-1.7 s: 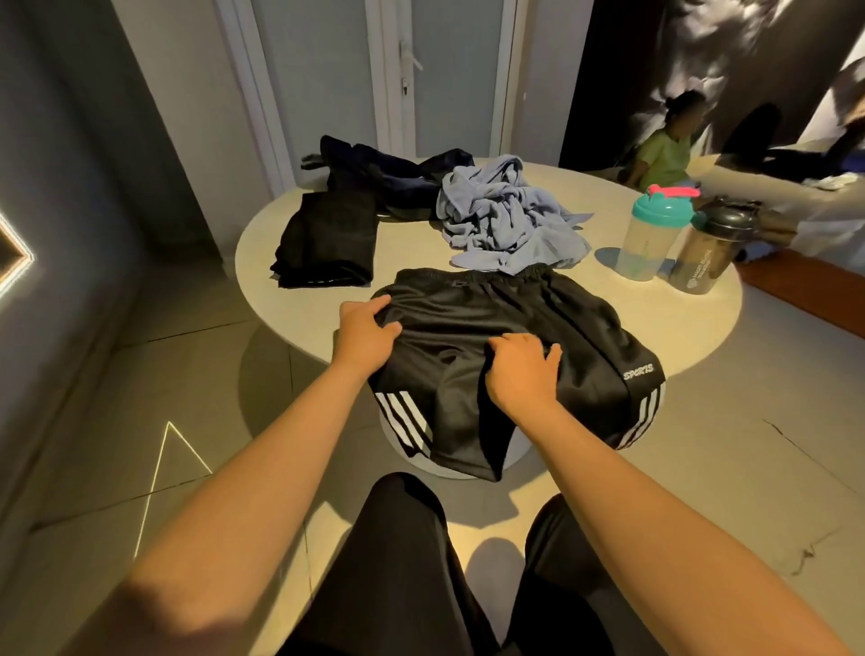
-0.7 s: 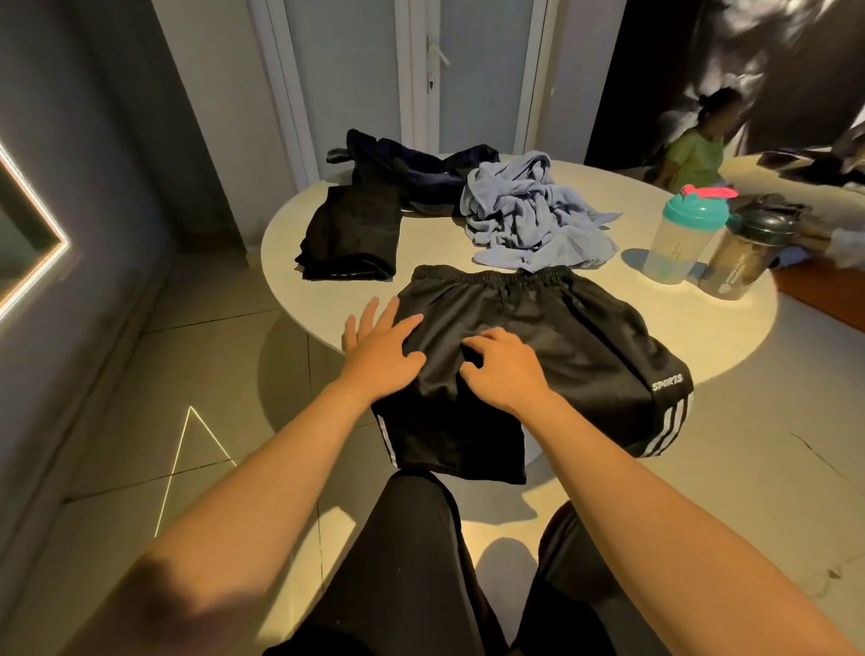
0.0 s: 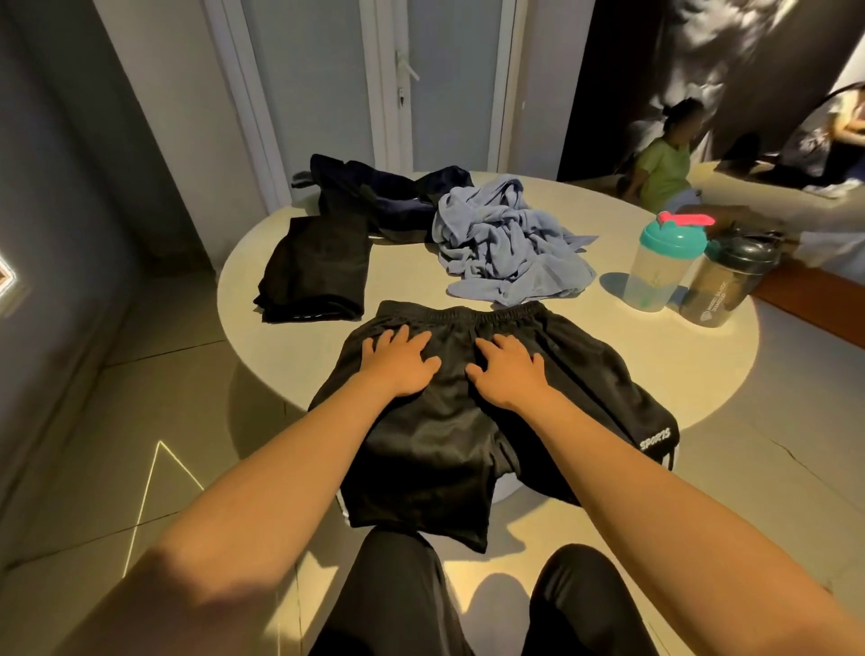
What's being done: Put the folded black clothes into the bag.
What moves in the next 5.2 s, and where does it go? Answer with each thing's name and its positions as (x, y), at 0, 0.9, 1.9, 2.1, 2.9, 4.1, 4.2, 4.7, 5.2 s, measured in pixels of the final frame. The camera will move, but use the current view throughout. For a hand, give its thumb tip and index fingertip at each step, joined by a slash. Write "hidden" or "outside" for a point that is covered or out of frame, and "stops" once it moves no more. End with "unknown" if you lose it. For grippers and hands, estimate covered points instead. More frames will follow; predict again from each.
black sports shorts with white stripes: (480, 403) (463, 387) (470, 413) (464, 412) (467, 419) (462, 423) (462, 425) (482, 438) (481, 435)
left hand: (437, 353)/(425, 330) (527, 373)/(529, 352) (591, 511)/(585, 466) (547, 483)/(572, 465) (561, 518)/(537, 533) (579, 520)/(582, 509) (548, 511)/(548, 514) (572, 508)/(530, 472) (544, 446)/(541, 464)
right hand: (469, 361)/(481, 338) (562, 390)/(545, 378) (657, 435)/(638, 419) (649, 441)/(626, 433) (637, 488)/(645, 463) (602, 515)/(615, 475) (644, 515)/(645, 479) (661, 508)/(651, 477) (610, 468)/(626, 423)

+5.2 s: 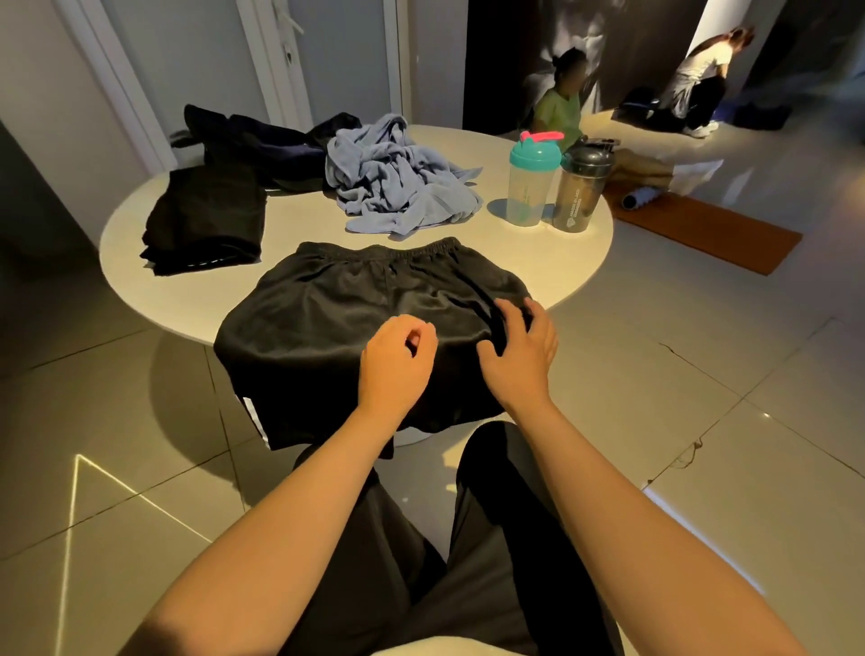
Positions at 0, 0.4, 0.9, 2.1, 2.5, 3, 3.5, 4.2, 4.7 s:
black sports shorts with white stripes: (378, 334) (382, 333) (391, 336) (391, 337) (381, 342) (371, 339) (382, 346) (395, 355) (395, 346)
left hand: (425, 325)/(426, 341) (416, 301)/(403, 282) (333, 260)/(322, 252) (384, 228)/(382, 223) (353, 232)/(353, 221) (335, 219)/(354, 207) (358, 222)/(373, 218) (362, 253)/(383, 249) (360, 237)/(384, 234)
right hand: (486, 340)/(497, 303) (444, 289)/(445, 272) (434, 252)/(445, 247) (392, 241)/(397, 200) (407, 245)/(386, 216) (388, 232)/(383, 233) (400, 260)/(409, 263) (418, 260)/(448, 278) (424, 237)/(413, 233)

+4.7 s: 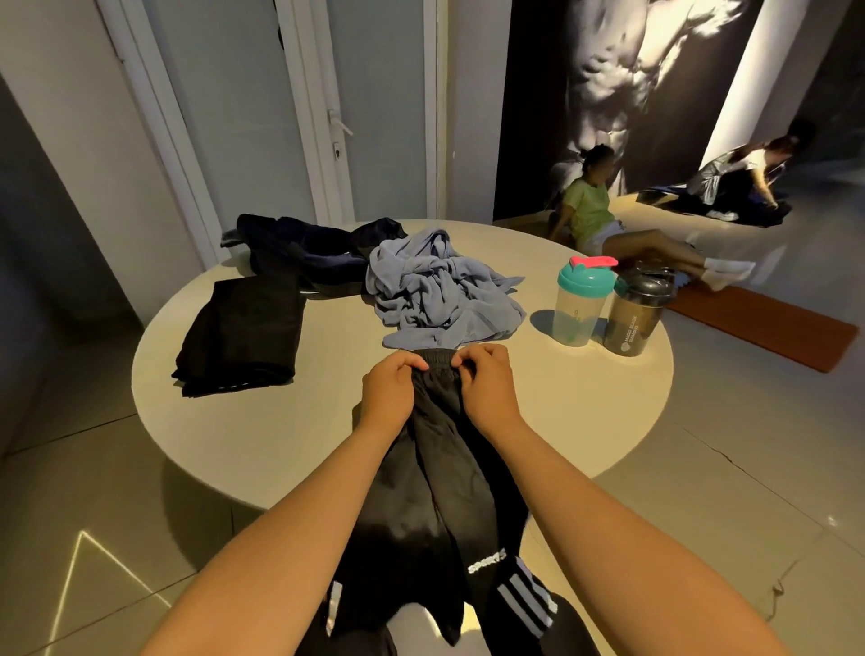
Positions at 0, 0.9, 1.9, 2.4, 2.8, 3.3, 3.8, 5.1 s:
black sports shorts with white stripes: (432, 500) (420, 417) (433, 424) (410, 425) (410, 419) (400, 419) (390, 411) (407, 422)
left hand: (400, 368)/(426, 367) (390, 312)/(389, 299) (475, 465)/(461, 413) (368, 452)/(354, 413) (378, 438)/(385, 432) (373, 418)/(370, 419) (324, 456)/(331, 414) (389, 409)/(396, 390)
right hand: (469, 371)/(457, 367) (423, 322)/(429, 300) (498, 359)/(486, 358) (454, 429)/(440, 414) (442, 435)/(452, 404) (419, 443)/(428, 406) (438, 452)/(452, 403) (428, 433)/(435, 417)

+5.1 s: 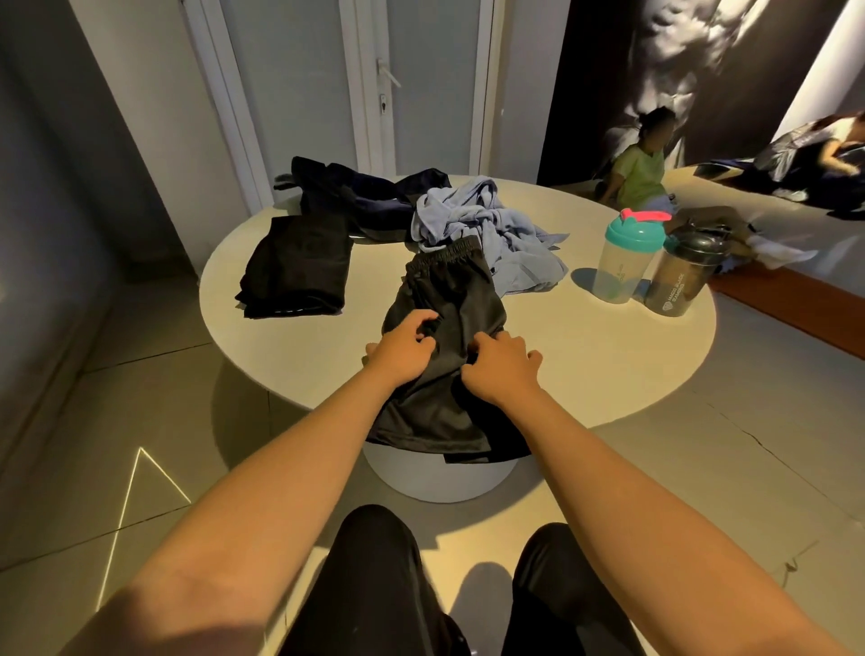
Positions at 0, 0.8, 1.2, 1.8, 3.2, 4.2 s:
black sports shorts with white stripes: (449, 354) (454, 362) (444, 363) (449, 380) (440, 322) (442, 360)
left hand: (432, 340)/(439, 325) (423, 342)/(416, 320) (397, 356)/(381, 322) (415, 297)/(415, 292) (413, 219)/(413, 198) (412, 358)/(417, 334)
right hand: (467, 365)/(474, 353) (441, 378)/(464, 339) (442, 371)/(459, 341) (457, 307)/(468, 297) (444, 226)/(439, 213) (484, 346)/(479, 326)

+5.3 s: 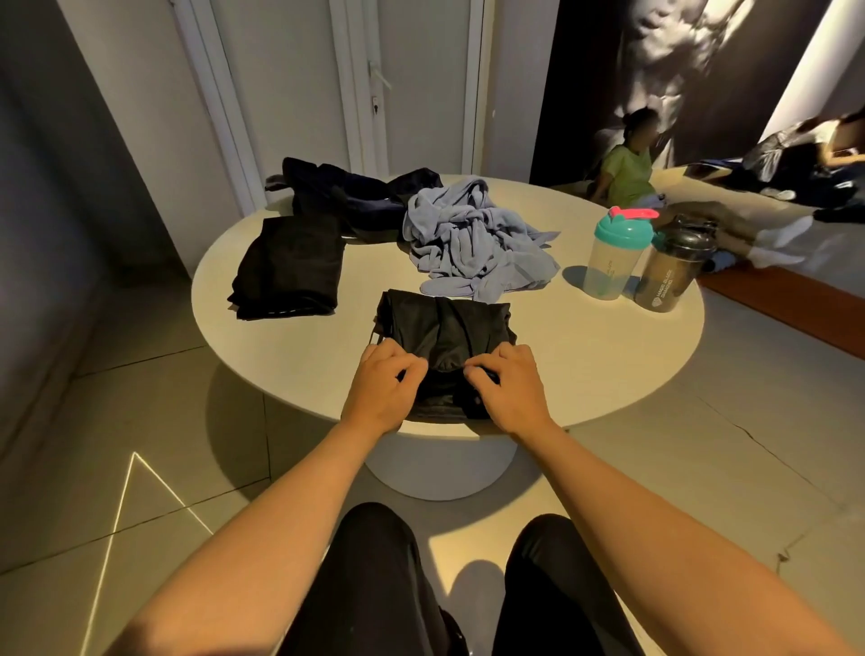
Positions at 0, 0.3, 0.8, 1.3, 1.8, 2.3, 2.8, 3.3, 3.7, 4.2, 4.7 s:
black sports shorts with white stripes: (443, 354) (444, 355) (440, 359) (437, 347) (443, 346) (453, 335) (450, 340) (456, 346) (456, 353) (442, 346) (427, 346)
left hand: (418, 359)/(425, 374) (426, 373)/(428, 341) (418, 304)/(416, 290) (397, 309)/(383, 291) (433, 331)/(433, 319) (467, 367)/(457, 340) (458, 376)/(453, 353) (447, 363)/(444, 337) (452, 349)/(454, 336) (456, 359)/(452, 335) (423, 328)/(417, 310)
right hand: (470, 359)/(464, 372) (467, 375)/(465, 347) (462, 331)/(464, 311) (462, 312)/(482, 286) (470, 332)/(479, 315) (486, 342)/(486, 335) (489, 359)/(485, 346) (495, 361)/(503, 338) (517, 356)/(517, 340) (494, 327)/(485, 305) (454, 316)/(450, 302)

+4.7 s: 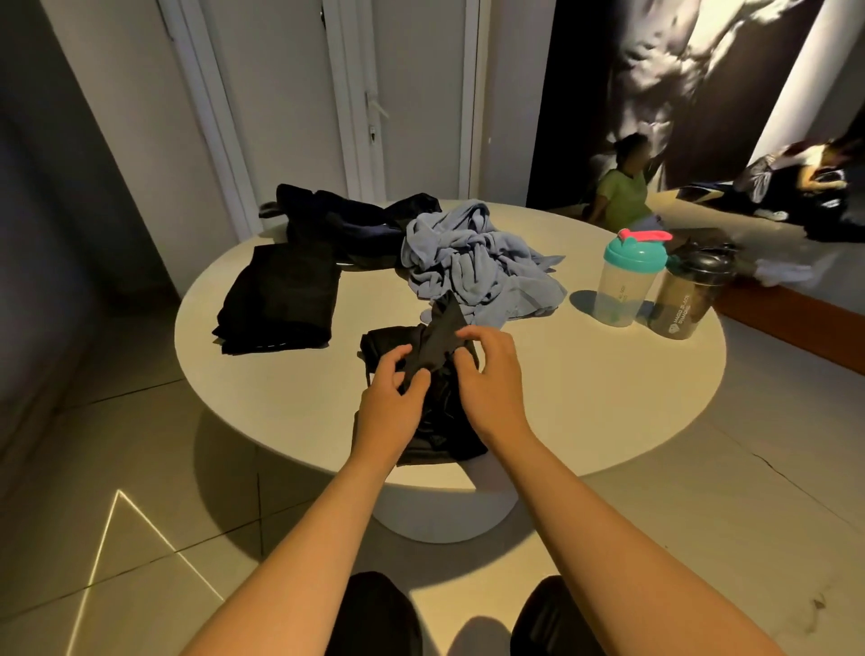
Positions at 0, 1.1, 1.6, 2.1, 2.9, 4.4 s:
black sports shorts with white stripes: (430, 385) (434, 392) (451, 375) (473, 377) (486, 385) (486, 381)
left hand: (425, 365)/(417, 345) (403, 381)/(408, 340) (417, 377)/(417, 368) (447, 392)/(441, 382) (411, 388)/(416, 357) (420, 387)/(439, 360)
right hand: (458, 352)/(454, 336) (442, 375)/(442, 384) (469, 378)/(462, 382) (460, 368)/(445, 364) (458, 410)/(452, 365) (448, 402)/(442, 371)

